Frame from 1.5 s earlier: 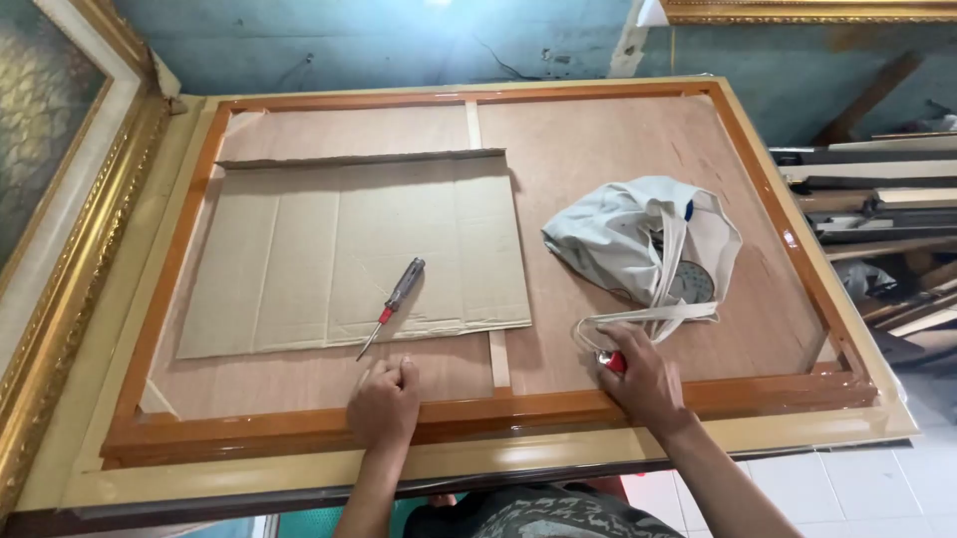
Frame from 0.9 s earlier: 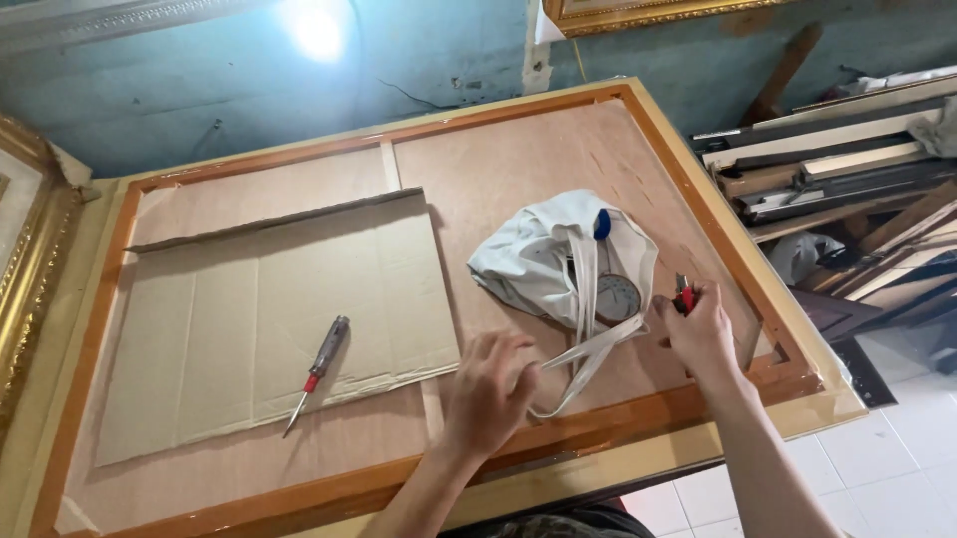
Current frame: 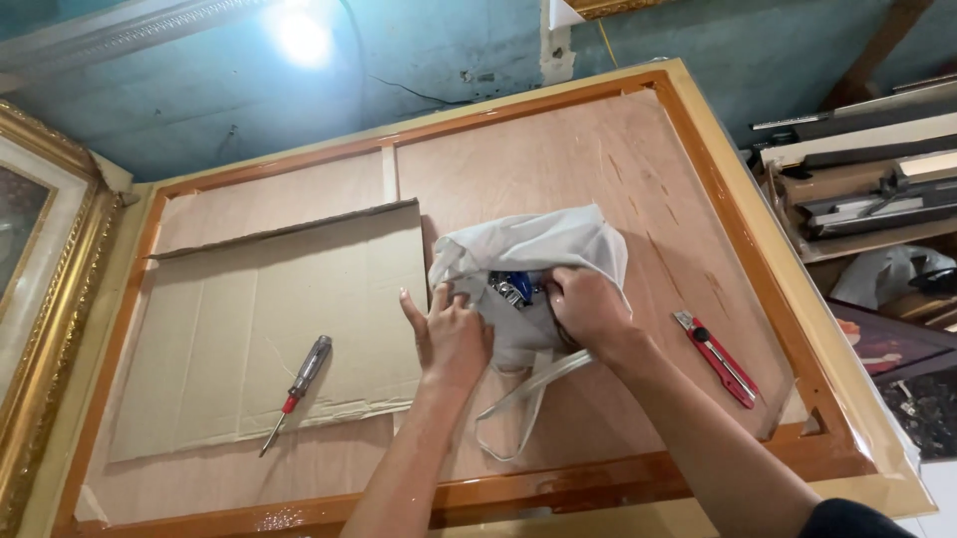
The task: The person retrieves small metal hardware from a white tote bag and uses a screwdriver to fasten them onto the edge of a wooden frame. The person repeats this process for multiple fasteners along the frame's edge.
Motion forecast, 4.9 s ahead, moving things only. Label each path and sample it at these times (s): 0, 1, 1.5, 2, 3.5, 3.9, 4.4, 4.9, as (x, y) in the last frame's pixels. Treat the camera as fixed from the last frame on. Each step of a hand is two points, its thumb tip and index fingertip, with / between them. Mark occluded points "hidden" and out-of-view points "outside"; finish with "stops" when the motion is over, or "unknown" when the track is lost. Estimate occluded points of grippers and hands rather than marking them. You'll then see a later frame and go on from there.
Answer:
white tote bag: (526, 281) (549, 293) (541, 295) (537, 292) (531, 303) stops
left hand: (485, 326)/(480, 322) (491, 315)/(487, 272) (463, 314)/(476, 286) (466, 321)/(474, 287) outside outside unknown
right hand: (546, 286)/(554, 287) (512, 294)/(515, 296) (554, 282)/(544, 294) (546, 295)/(543, 288) outside outside/(541, 532) outside outside

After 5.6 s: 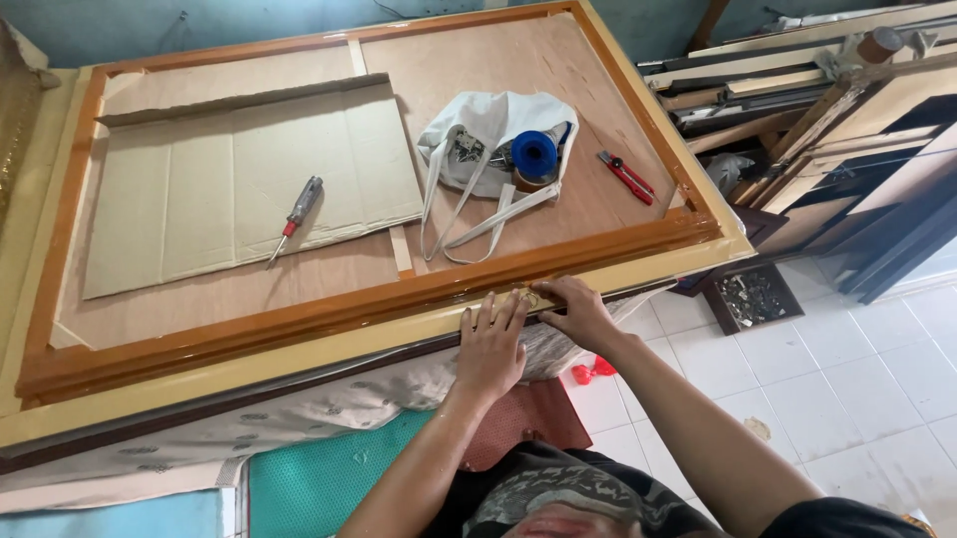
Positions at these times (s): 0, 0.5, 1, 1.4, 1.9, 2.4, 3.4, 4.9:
white tote bag: (498, 145) (498, 145) (498, 145) (498, 145) (498, 145) (498, 145) (501, 139) (521, 173)
left hand: (521, 347)/(527, 301) (523, 350)/(522, 306) (510, 356)/(510, 305) (511, 357)/(514, 304) (513, 359)/(513, 305) (511, 362)/(499, 302) (466, 228)/(472, 218) (467, 151)/(456, 139)
right hand: (537, 317)/(535, 289) (536, 315)/(532, 305) (520, 300)/(517, 292) (519, 297)/(520, 288) (521, 305)/(519, 292) (536, 292)/(539, 279) (583, 140)/(555, 159) (472, 124)/(467, 126)

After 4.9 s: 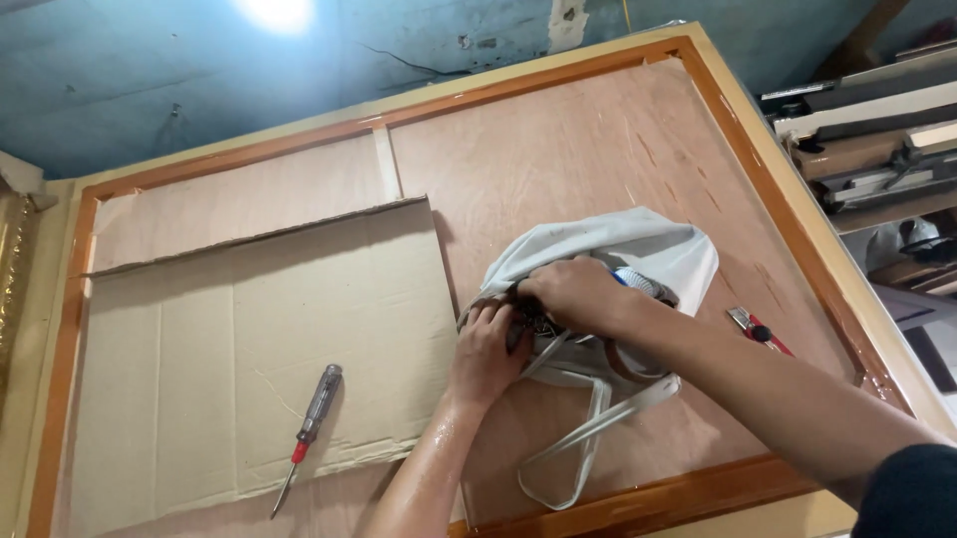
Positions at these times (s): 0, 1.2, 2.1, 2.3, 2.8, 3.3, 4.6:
left hand: (532, 334)/(517, 313) (544, 338)/(534, 319) (553, 348)/(550, 330) (552, 346)/(552, 329) (552, 346)/(551, 328) (551, 345)/(549, 329) (557, 351)/(554, 327)
right hand: (540, 301)/(532, 299) (562, 292)/(551, 295) (570, 284)/(574, 297) (566, 286)/(569, 279) (572, 289)/(577, 291) (559, 292)/(566, 297) (566, 295)/(575, 297)

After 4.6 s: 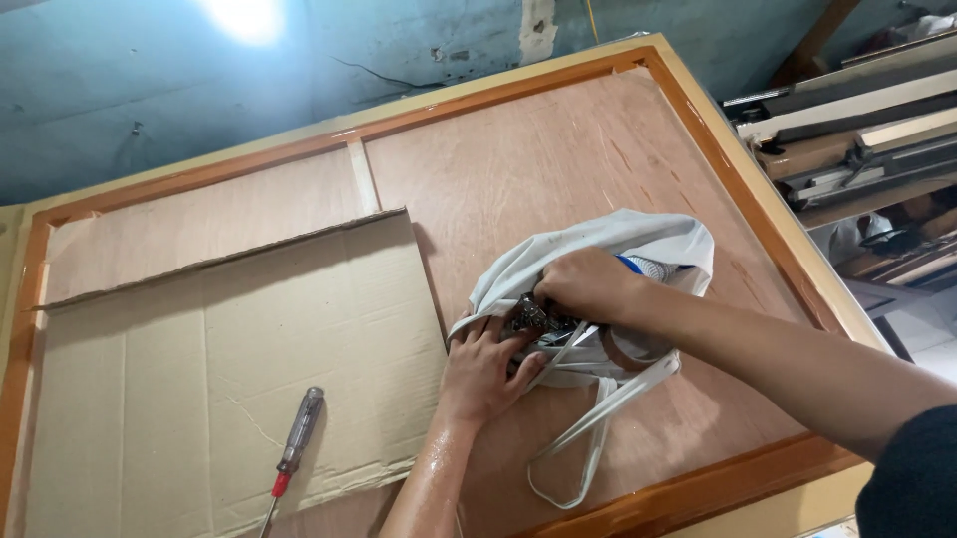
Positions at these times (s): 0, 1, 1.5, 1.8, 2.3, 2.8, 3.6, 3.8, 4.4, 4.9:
screwdriver with clear and red handle: (289, 466) (289, 466) (289, 466) (289, 466) (289, 466) (289, 466) outside outside outside outside
left hand: (543, 356)/(538, 333) (541, 357)/(539, 334) (540, 356)/(537, 332) (542, 356)/(535, 332) (543, 358)/(534, 317) (416, 455)/(447, 445) outside outside outside outside
right hand: (548, 299)/(557, 301) (556, 294)/(550, 292) (538, 302)/(542, 297) (543, 305)/(545, 298) (527, 290)/(537, 326) (416, 529)/(389, 527) outside outside outside outside

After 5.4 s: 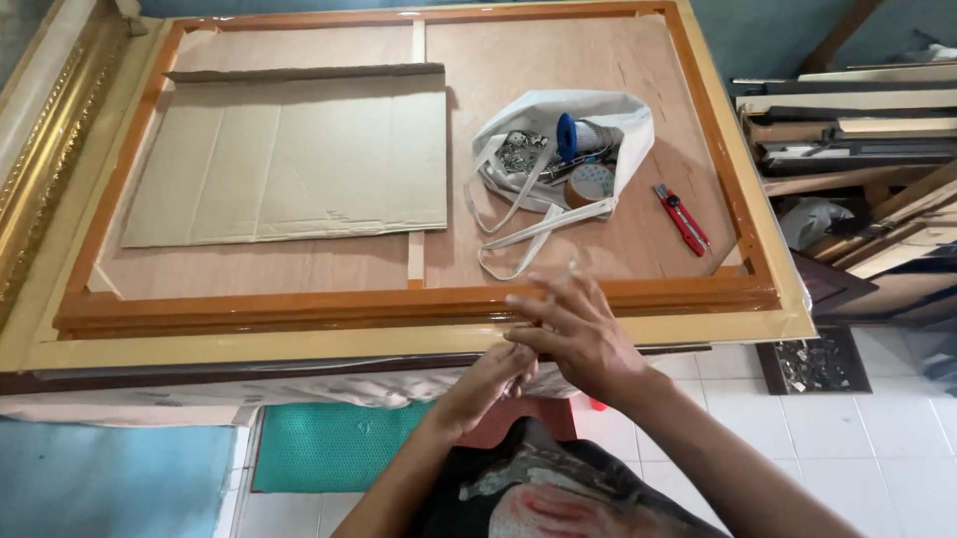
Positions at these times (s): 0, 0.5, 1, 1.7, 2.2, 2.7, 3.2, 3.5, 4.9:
screwdriver with clear and red handle: (516, 381) (572, 355) (603, 378) (556, 379) (552, 375) (553, 373) (553, 378) (557, 380) (552, 352)
small metal ring hanger: (524, 350) (533, 356) (519, 341) (510, 332) (506, 322) (500, 323) (503, 321) (507, 331) (512, 336)
left hand: (539, 348)/(538, 371) (513, 337)/(540, 335) (510, 339)/(512, 345) (520, 330)/(520, 325) (509, 321)/(506, 314) (501, 314)/(499, 317) (503, 314)/(508, 315) (511, 321)/(510, 327) (533, 347)/(535, 339)
right hand: (535, 328)/(507, 336) (602, 323)/(582, 314) (604, 338)/(580, 327) (561, 420)/(554, 399) (550, 408)/(547, 389) (550, 407)/(548, 388) (550, 405)/(547, 393) (560, 402)/(556, 392) (563, 376)/(546, 357)

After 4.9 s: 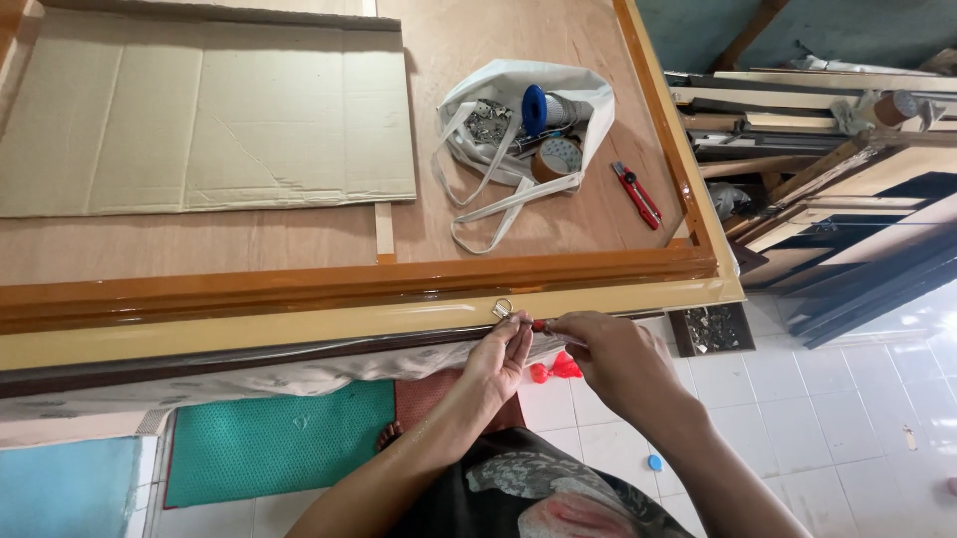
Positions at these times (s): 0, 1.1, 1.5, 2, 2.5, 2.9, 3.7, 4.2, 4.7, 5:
screwdriver with clear and red handle: (544, 324) (523, 299) (532, 301) (531, 309) (540, 306) (527, 307) (540, 302) stops
left hand: (517, 321)/(518, 314) (506, 326)/(519, 327) (484, 343)/(489, 320) (484, 343)/(504, 315) stops
right hand: (570, 345)/(550, 328) (531, 302)/(524, 300) (544, 298)/(546, 287) (540, 312)/(541, 307) (560, 303)/(546, 305) (523, 299)/(552, 291) (573, 298)/(546, 299) (553, 311)/(547, 276) (534, 289)/(539, 295) (556, 314)/(526, 286)

